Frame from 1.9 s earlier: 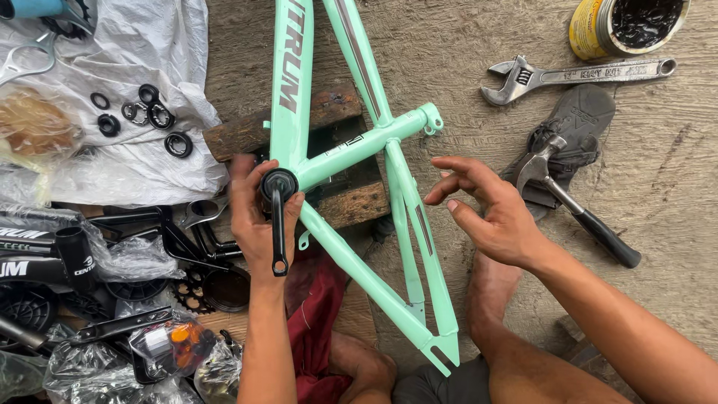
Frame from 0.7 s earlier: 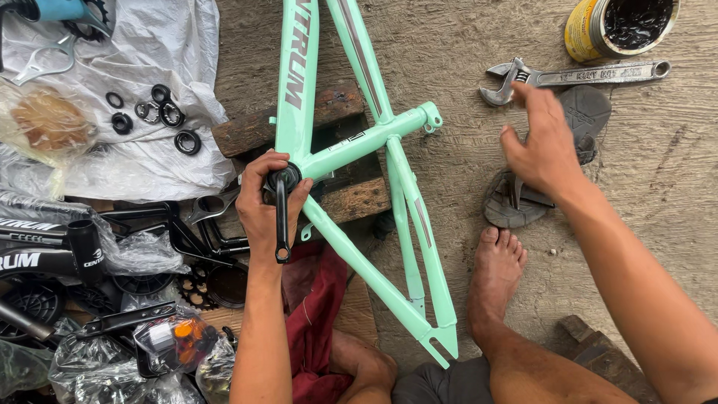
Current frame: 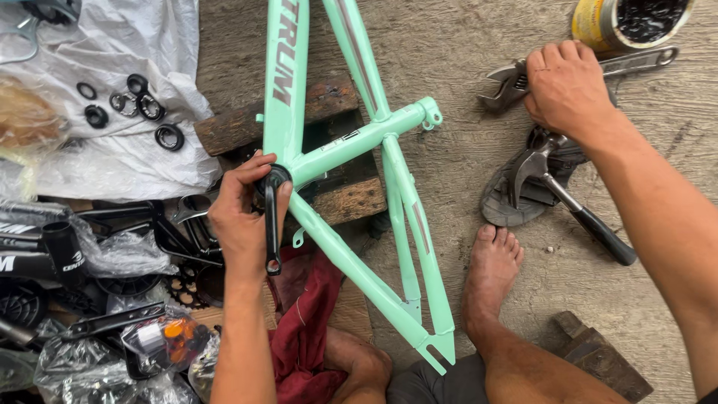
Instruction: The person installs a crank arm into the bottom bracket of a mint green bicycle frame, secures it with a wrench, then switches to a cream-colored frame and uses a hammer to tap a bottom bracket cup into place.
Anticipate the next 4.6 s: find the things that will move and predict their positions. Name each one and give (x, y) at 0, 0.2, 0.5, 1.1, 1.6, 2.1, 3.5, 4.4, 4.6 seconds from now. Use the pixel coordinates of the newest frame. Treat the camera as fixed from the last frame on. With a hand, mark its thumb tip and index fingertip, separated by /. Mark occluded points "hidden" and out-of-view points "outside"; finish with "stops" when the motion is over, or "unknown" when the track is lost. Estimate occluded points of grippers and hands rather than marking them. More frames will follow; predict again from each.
mint green bicycle frame: (339, 151) (337, 154) (339, 153) (348, 147) (350, 145) (361, 143) (353, 146) stops
black crank arm: (271, 222) (275, 223) (278, 225) (316, 204) (334, 193) (351, 193) (340, 197) (332, 205) (331, 205)
silver adjustable wrench: (574, 74) (558, 82) (537, 155) (426, 218) (415, 219) (409, 214) (410, 212) (403, 217) (400, 217)
left hand: (287, 183)/(269, 170) (290, 181)/(267, 172) (286, 206)/(259, 176) (369, 233)/(309, 210) (387, 228)/(323, 198) (407, 233)/(323, 192) (401, 237)/(313, 189) (393, 243)/(311, 192) (396, 241)/(311, 190)
right hand: (516, 81)/(527, 47) (508, 92)/(524, 70) (501, 153)/(520, 132) (379, 217)/(388, 190) (375, 215)/(387, 192) (372, 208)/(383, 181) (376, 213)/(385, 187) (370, 219)/(373, 183) (371, 216)/(365, 157)

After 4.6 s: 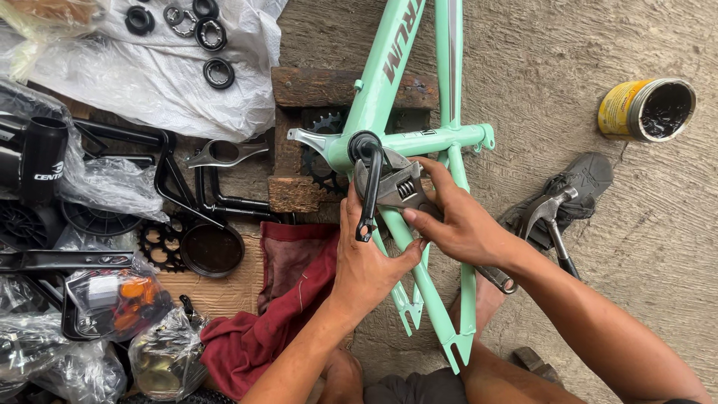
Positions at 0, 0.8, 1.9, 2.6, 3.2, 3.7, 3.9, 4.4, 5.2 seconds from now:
black crank arm: (370, 193) (373, 192) (372, 191) (372, 190) (377, 190) (378, 191) (377, 192) (375, 189) (388, 208)
left hand: (422, 244)/(356, 173) (424, 243)/(354, 170) (424, 243)/(355, 172) (424, 242)/(355, 172) (426, 242)/(357, 174) (427, 244)/(358, 173) (426, 244)/(356, 172) (426, 242)/(355, 172) (431, 255)/(362, 187)
right hand: (407, 214)/(412, 158) (409, 184)/(402, 189) (401, 176)/(397, 192) (401, 173)/(397, 191) (403, 157)/(388, 185) (399, 171)/(384, 180) (402, 164)/(387, 179) (398, 172)/(387, 185) (414, 197)/(404, 205)

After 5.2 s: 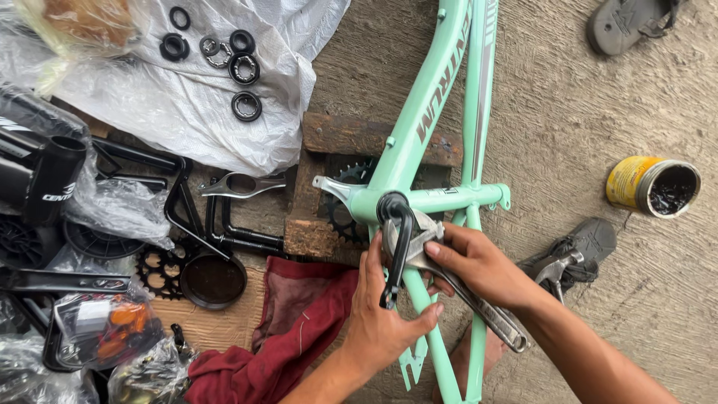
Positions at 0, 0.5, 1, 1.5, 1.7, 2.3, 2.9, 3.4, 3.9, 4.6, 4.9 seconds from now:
mint green bicycle frame: (432, 200) (432, 210) (425, 212) (423, 213) (420, 214) (412, 211) (416, 191) (443, 203) (419, 203) (413, 196) (409, 195)
black crank arm: (399, 256) (403, 265) (399, 266) (396, 267) (394, 270) (397, 276) (409, 267) (402, 260) (398, 253) stops
silver adjustable wrench: (454, 281) (455, 294) (440, 285) (437, 284) (436, 273) (459, 232) (477, 160) (452, 110) (493, 235) (463, 241) (461, 236)
left hand: (439, 309)/(376, 231) (447, 335)/(379, 259) (437, 339)/(382, 271) (430, 343)/(379, 272) (427, 342)/(369, 271) (433, 344)/(368, 271) (458, 332)/(388, 257) (445, 316)/(384, 237) (416, 329)/(361, 278) (423, 325)/(428, 322) (435, 318)/(439, 337)
right hand: (426, 247)/(414, 252) (435, 269)/(422, 271) (417, 264)/(404, 271) (410, 261)/(399, 266) (413, 256)/(399, 255) (419, 238)/(417, 220) (433, 217)/(455, 199) (390, 215)/(424, 167) (436, 219)/(450, 219) (403, 218)/(418, 222) (404, 216)/(414, 211)

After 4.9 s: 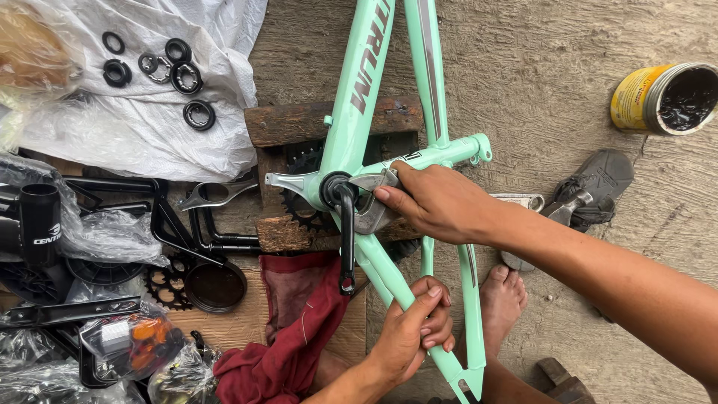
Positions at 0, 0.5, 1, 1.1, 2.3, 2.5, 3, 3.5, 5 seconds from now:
mint green bicycle frame: (387, 168) (388, 169) (393, 170) (393, 169) (388, 173) (393, 169) (435, 190) (458, 182) (336, 151)
black crank arm: (347, 239) (347, 239) (347, 239) (347, 239) (347, 239) (347, 239) (347, 239) (377, 228) (300, 247)
silver adjustable wrench: (443, 202) (439, 203) (443, 202) (442, 200) (441, 164) (449, 156) (436, 104) (322, 113) (563, 204)
left hand: (435, 288)/(443, 306) (440, 287)/(448, 307) (447, 291)/(454, 312) (447, 291)/(454, 313) (468, 296)/(478, 319) (478, 302)/(485, 325) (488, 324)/(492, 345) (492, 322)/(499, 342) (323, 322)/(339, 330)
right hand: (378, 193)/(394, 185) (379, 189)/(396, 189) (390, 189)/(404, 187) (389, 188)/(404, 185) (378, 183)/(393, 167) (391, 191)/(424, 174) (386, 186)/(418, 156) (353, 209)/(373, 147) (582, 168)/(545, 194)

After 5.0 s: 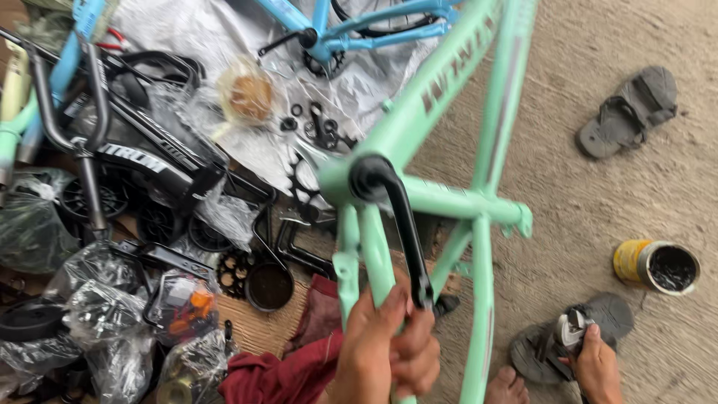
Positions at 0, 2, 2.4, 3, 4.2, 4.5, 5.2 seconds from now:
mint green bicycle frame: (432, 196) outside (281, 113) stops
black crank arm: (406, 230) (218, 26) stops
silver adjustable wrench: (574, 337) hidden hidden outside hidden hidden hidden
red cloth: (294, 359) (294, 359) (294, 359) (294, 359) (315, 349) (308, 356) (301, 362)
left hand: (396, 290)/(401, 305) (274, 0)/outside (287, 134)/(293, 116) outside/(248, 396) (294, 355)/(280, 331) (300, 372)/(277, 344) (306, 380)/(280, 343)

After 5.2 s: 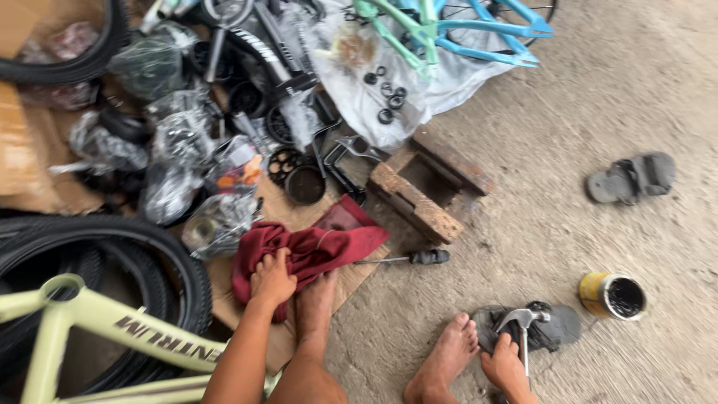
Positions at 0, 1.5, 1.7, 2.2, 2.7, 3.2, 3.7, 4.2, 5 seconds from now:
cream bicycle frame: (50, 342) (50, 342) (50, 342) (48, 369) (83, 313) (99, 256) (243, 161) (352, 124) (462, 162)
black bottom bracket cup: (385, 116) (387, 115) (387, 132) (378, 144) (384, 150) (438, 233) (444, 249) (477, 285) hidden
silver metal ring bracket: (360, 147) (360, 147) (360, 147) (360, 148) (360, 133) (423, 210) (433, 218) (467, 254) hidden
left hand: (303, 268)/(294, 232) (286, 283)/(280, 252) (290, 282)/(289, 258) (316, 266)/(310, 235) (324, 287)/(327, 285) (287, 285)/(288, 275) (268, 200)/(260, 182) (370, 173)/(366, 170) (402, 175)/(396, 170)
right hand: (471, 333)/(498, 317) (361, 106)/(356, 88) (362, 114)/(366, 106) (358, 149)/(357, 129) (353, 125)/(355, 116) (428, 207)/(423, 210) (441, 227)/(433, 228) (477, 266)/(469, 264) (603, 268)/(586, 261)

